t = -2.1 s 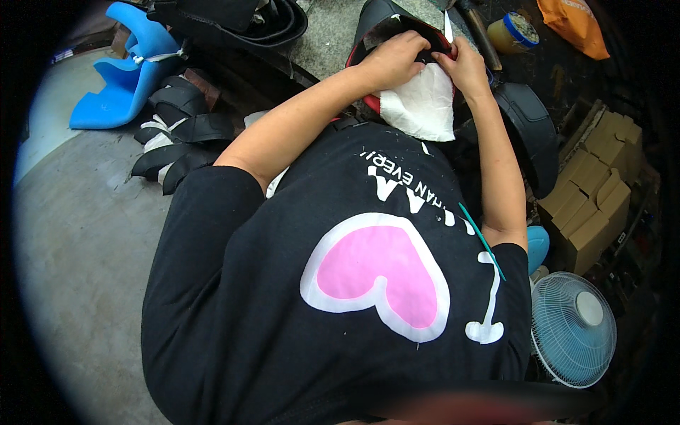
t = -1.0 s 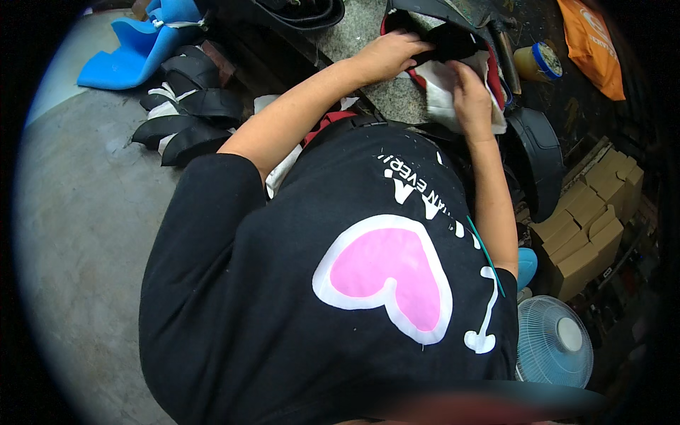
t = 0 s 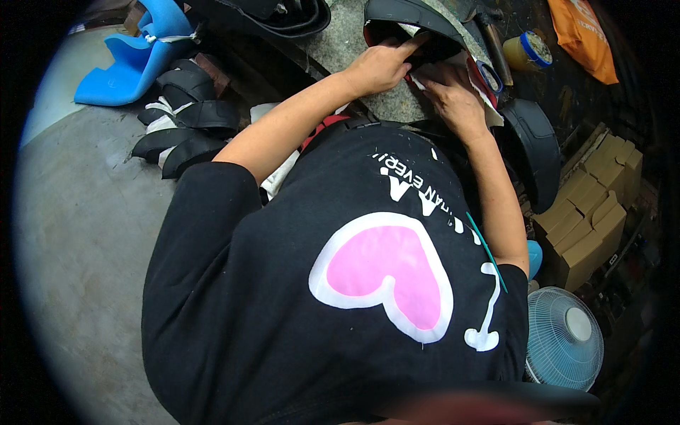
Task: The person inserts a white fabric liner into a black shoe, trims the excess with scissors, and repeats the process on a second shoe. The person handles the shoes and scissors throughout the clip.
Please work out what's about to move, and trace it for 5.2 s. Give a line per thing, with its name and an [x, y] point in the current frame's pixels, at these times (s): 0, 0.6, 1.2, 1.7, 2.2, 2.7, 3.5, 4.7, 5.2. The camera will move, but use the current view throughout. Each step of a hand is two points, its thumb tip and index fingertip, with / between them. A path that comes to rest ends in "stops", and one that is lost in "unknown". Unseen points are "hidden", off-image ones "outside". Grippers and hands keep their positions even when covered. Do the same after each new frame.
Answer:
white fabric liner: [462, 83] [454, 84] [456, 96] [449, 87] [425, 93] [440, 75] [438, 72] [434, 80] [425, 94]
left hand: [410, 69]/[425, 34] [405, 67]/[415, 52] [405, 85]/[435, 65] [393, 70]/[411, 63] [400, 58]/[411, 44] [398, 70]/[395, 55] [397, 63]/[399, 53] [399, 62]/[412, 55] [382, 68]/[391, 71]
right hand: [429, 94]/[420, 76] [417, 101]/[422, 86] [477, 63]/[496, 42] [473, 46]/[477, 41] [433, 72]/[434, 55] [420, 83]/[422, 77] [418, 89]/[418, 79] [412, 94]/[410, 85] [419, 82]/[410, 68]

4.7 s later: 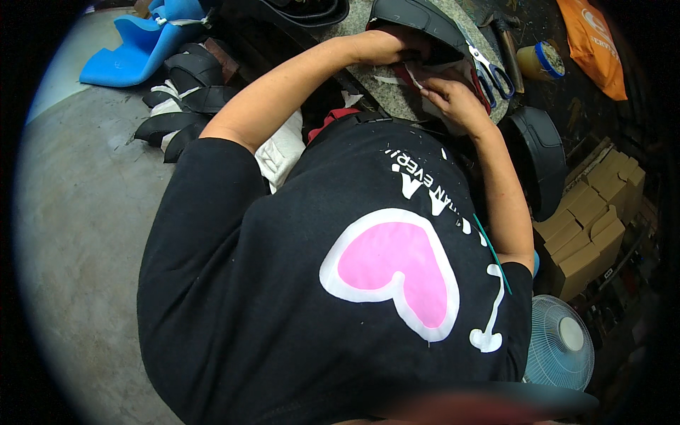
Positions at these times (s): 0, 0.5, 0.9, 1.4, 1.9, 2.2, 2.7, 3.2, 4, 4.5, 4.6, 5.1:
white fabric liner: [446, 81] [436, 94] [451, 80] [452, 82] [453, 82] [431, 95] [445, 81] [437, 84] [444, 81] [445, 80] [445, 81] [431, 95]
left hand: [412, 60]/[426, 55] [395, 64]/[403, 69] [405, 56]/[418, 58] [397, 70]/[407, 62] [390, 61]/[410, 57] [395, 73]/[407, 68] [396, 62]/[397, 55] [397, 66]/[398, 60] [390, 73]/[397, 67] [386, 60]/[393, 54] [384, 66]/[392, 61] [389, 84]/[394, 76]
right hand: [423, 93]/[421, 84] [431, 82]/[424, 67] [407, 94]/[409, 75] [410, 94]/[409, 69] [408, 99]/[407, 80] [426, 84]/[422, 72] [412, 95]/[410, 73] [411, 91]/[417, 66] [408, 90]/[405, 71] [396, 97]/[392, 72] [396, 98]/[392, 75] [441, 82]/[428, 58]

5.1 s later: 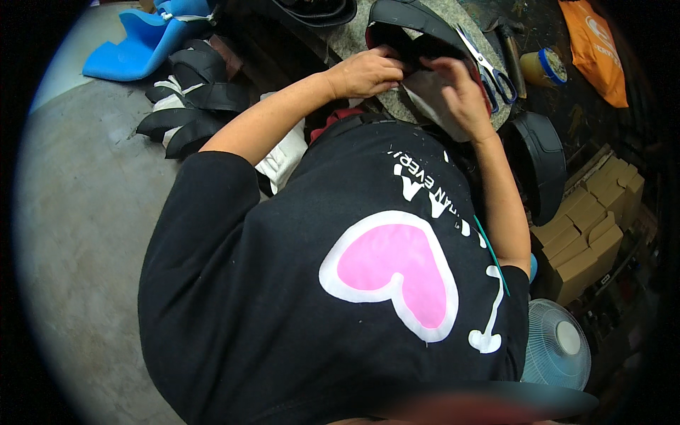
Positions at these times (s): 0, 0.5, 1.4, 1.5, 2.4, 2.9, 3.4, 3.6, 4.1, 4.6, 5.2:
black shoe upper with red trim: [425, 37] [416, 41] [421, 22] [418, 19] [424, 24] [425, 25] [430, 26] [432, 24] [433, 35] [435, 35] [460, 39]
white fabric liner: [436, 98] [436, 98] [431, 79] [430, 79] [443, 84] [446, 91] [452, 94] [455, 98] [462, 96] [448, 91] [481, 87]
left hand: [394, 86]/[400, 79] [386, 95]/[402, 86] [417, 42]/[435, 31] [419, 41]/[435, 30] [430, 85]/[444, 44] [432, 87]/[448, 48] [434, 92]/[456, 75] [432, 88]/[453, 74] [437, 111]/[457, 92] [393, 81]/[425, 67] [408, 45]/[458, 48]
right hand: [446, 86]/[434, 61] [428, 91]/[417, 71] [462, 63]/[477, 37] [454, 90]/[463, 58] [456, 112]/[457, 103] [464, 45]/[479, 51] [469, 48]/[482, 47] [459, 45]/[480, 38] [462, 42]/[470, 34] [466, 44]/[479, 41] [504, 119]/[483, 74]

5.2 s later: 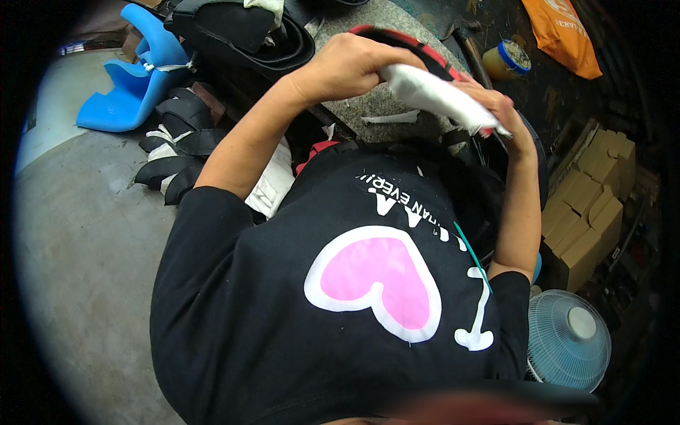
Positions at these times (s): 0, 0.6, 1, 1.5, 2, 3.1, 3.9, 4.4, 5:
black shoe upper with red trim: [412, 55] [395, 87] [378, 90] [361, 78] [356, 80] [350, 108] [357, 108] [365, 110] [364, 111]
white fabric liner: [441, 98] [438, 45] [422, 47] [380, 4] [368, 7] [396, 78] [419, 94] [438, 84] [413, 78]
blue-handled scissors: hidden hidden hidden [455, 94] [464, 124] [479, 149] [480, 154] [474, 138] [475, 143]
left hand: [366, 72]/[413, 65] [394, 40]/[399, 41] [391, 64]/[416, 39] [340, 40]/[370, 0] [325, 46]/[362, 4] [346, 92]/[399, 72] [377, 98]/[397, 88] [395, 103]/[396, 107] [357, 98]/[365, 83]
right hand: [467, 125]/[442, 85] [442, 82]/[435, 78] [441, 81]/[448, 64] [456, 115]/[462, 97] [441, 150]/[455, 121] [475, 181]/[489, 160] [474, 172]/[482, 164] [485, 157]/[481, 163] [485, 168]/[496, 163]

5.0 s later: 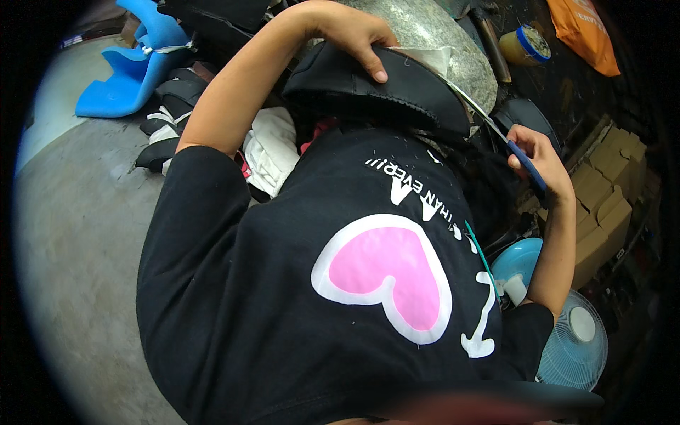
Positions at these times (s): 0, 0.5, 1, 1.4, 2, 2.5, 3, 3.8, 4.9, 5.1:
black shoe upper with red trim: [377, 90] [377, 105] [382, 105] [380, 105] [384, 114] [381, 113] [382, 113] [374, 103] outside outside
white fabric liner: [430, 58] [430, 81] [436, 83] [429, 84] [425, 89] [422, 85] [423, 84] [387, 61] stops
blue-handled scissors: [499, 134] [486, 136] [491, 145] [495, 150] [478, 145] [481, 136] [473, 138] [488, 95] [464, 59] [464, 59]
left hand: [370, 77]/[378, 61] [367, 86]/[379, 78] [367, 79]/[379, 79] [363, 80]/[379, 81] [385, 89]/[392, 90] [377, 91]/[425, 68] [377, 95]/[434, 63] [391, 93]/[433, 58] outside [379, 3]/outside
right hand: [503, 159]/[514, 154] [488, 162]/[498, 151] [495, 173]/[504, 163] [504, 179]/[512, 167] [486, 175]/[497, 157] [487, 167]/[497, 144] [479, 169]/[488, 154] [477, 103]/[487, 112] outside outside

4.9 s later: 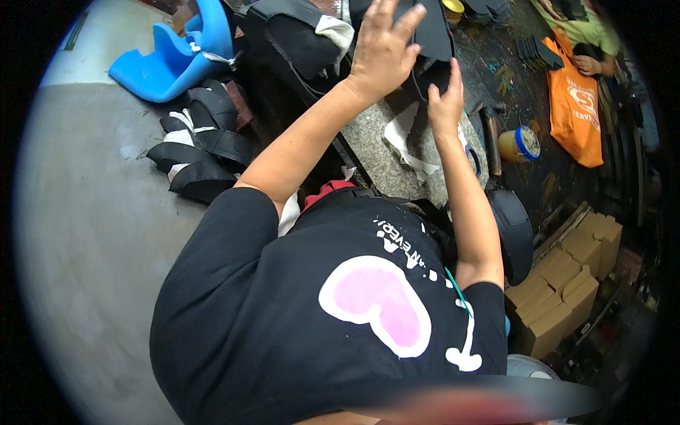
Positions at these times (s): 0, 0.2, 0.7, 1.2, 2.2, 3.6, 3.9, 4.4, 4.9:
black shoe upper with red trim: [425, 37] [391, 38] [379, 29] [396, 24] stops
white fabric liner: [404, 140] [404, 140] [404, 140] [361, 155] hidden hidden hidden hidden hidden
left hand: [416, 47]/[422, 12] [410, 88]/[431, 53] [401, 67]/[408, 32] [342, 158]/[347, 155] [459, 255]/[460, 239] [405, 334]/[407, 326] [383, 331]/[386, 323] [378, 281]/[382, 272] [380, 267]/[382, 249]
right hand: [430, 84]/[455, 60] [425, 60]/[437, 39] [454, 164]/[447, 172] [518, 247]/[524, 244] [462, 290]/[447, 283] [424, 323]/[413, 310] [403, 326]/[394, 316] [401, 307]/[399, 303] [415, 300]/[414, 296]

